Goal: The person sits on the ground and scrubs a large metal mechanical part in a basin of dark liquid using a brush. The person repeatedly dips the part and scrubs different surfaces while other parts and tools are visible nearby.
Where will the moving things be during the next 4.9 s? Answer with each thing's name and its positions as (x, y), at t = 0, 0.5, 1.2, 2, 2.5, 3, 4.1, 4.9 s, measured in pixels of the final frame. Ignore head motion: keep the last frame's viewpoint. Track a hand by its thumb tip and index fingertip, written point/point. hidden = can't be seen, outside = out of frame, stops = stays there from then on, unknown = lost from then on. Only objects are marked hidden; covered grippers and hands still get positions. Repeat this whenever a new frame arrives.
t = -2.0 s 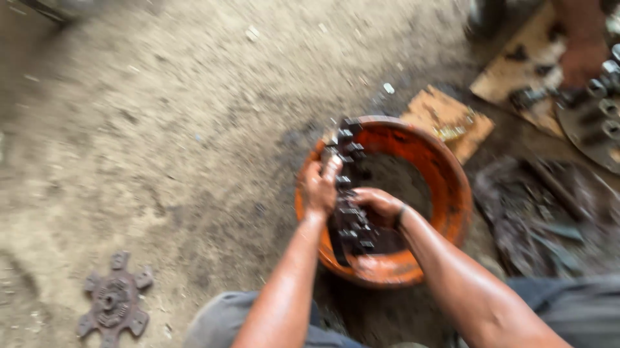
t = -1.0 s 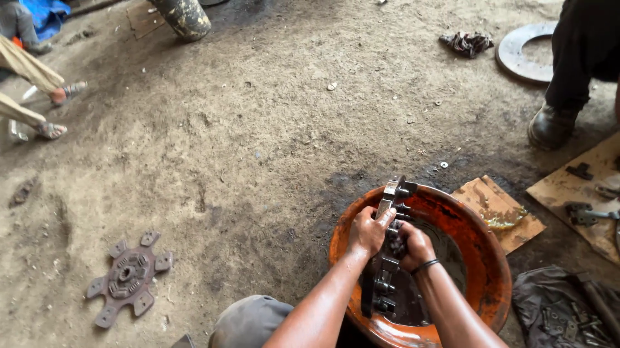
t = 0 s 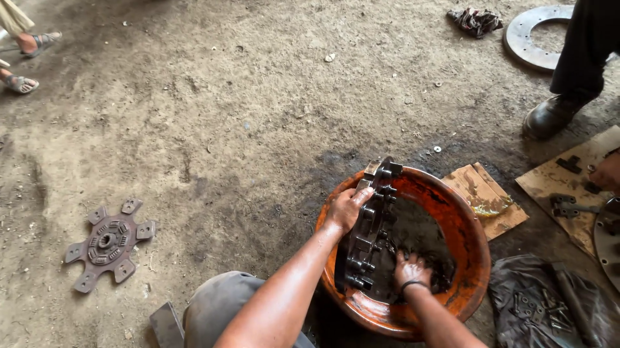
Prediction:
small dark scrubbing brush: (426, 263) (411, 251) (386, 282) (392, 210) (368, 259) (389, 203) hidden hidden
left hand: (370, 189)/(365, 195) (375, 188)/(367, 195) (378, 185)/(372, 199) (383, 186)/(376, 197) (389, 188)/(378, 196) (377, 199)/(374, 205) (380, 194)/(373, 203) (384, 189)/(374, 197)
right hand: (403, 266)/(401, 256) (404, 269)/(406, 259) (392, 281)/(390, 276) (392, 199)/(386, 197) (375, 246)/(376, 244) (384, 209)/(393, 202) (373, 214)/(380, 209) (371, 246)/(371, 247)

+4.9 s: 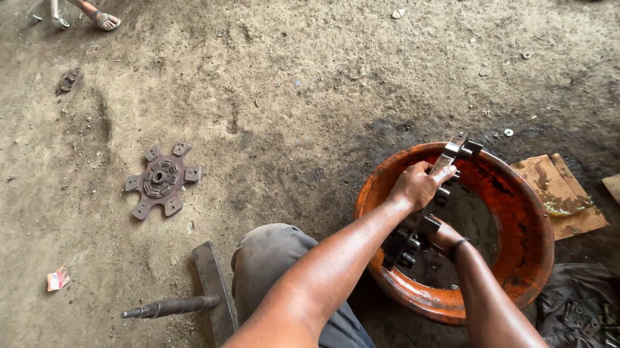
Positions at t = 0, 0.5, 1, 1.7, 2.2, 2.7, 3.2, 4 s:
small dark scrubbing brush: hidden hidden (448, 180) (459, 176) (471, 216) (481, 250) (449, 267) (426, 272)
left hand: (453, 167)/(434, 175) (454, 166)/(435, 174) (450, 167)/(433, 177) (457, 167)/(438, 174) (467, 171)/(446, 177) (459, 168)/(442, 179) stops
right hand: (415, 226)/(414, 228) (455, 189)/(447, 189) (448, 174)/(434, 170) (452, 174)/(435, 170) (426, 237)/(428, 233) (476, 242)/(481, 241) (447, 253)/(453, 250) (429, 275)/(428, 267)

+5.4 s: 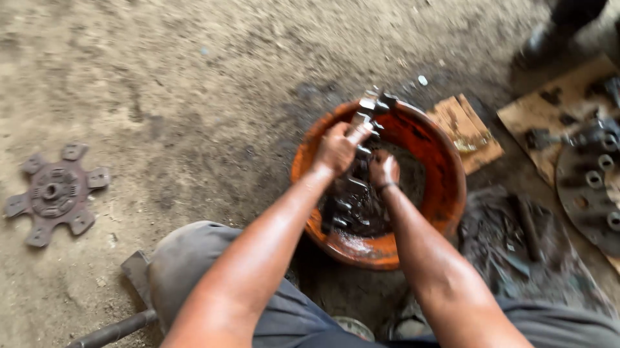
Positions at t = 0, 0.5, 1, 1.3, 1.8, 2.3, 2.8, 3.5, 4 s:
round metal pressure plate with studs: (351, 162) (356, 157) (359, 162) (359, 162) (354, 166) (362, 157) (378, 155) (388, 148) (396, 148)
small dark scrubbing brush: (376, 157) (371, 176) (366, 196) (399, 201) (382, 210) (392, 185) (389, 104) (400, 88) (407, 92)
left hand: (366, 127)/(361, 136) (366, 124)/(360, 137) (368, 126)/(361, 138) (366, 125)/(359, 137) (371, 124)/(365, 133) (378, 109)/(369, 126) (390, 108)/(388, 113) (401, 103)/(405, 87) (396, 88)/(409, 88)
right hand: (373, 160)/(373, 155) (375, 134)/(369, 141) (373, 201)/(371, 199) (388, 217)/(387, 208) (381, 224)/(376, 206) (386, 175)/(380, 171) (367, 105)/(385, 93) (389, 84)/(404, 92) (396, 106)/(402, 93)

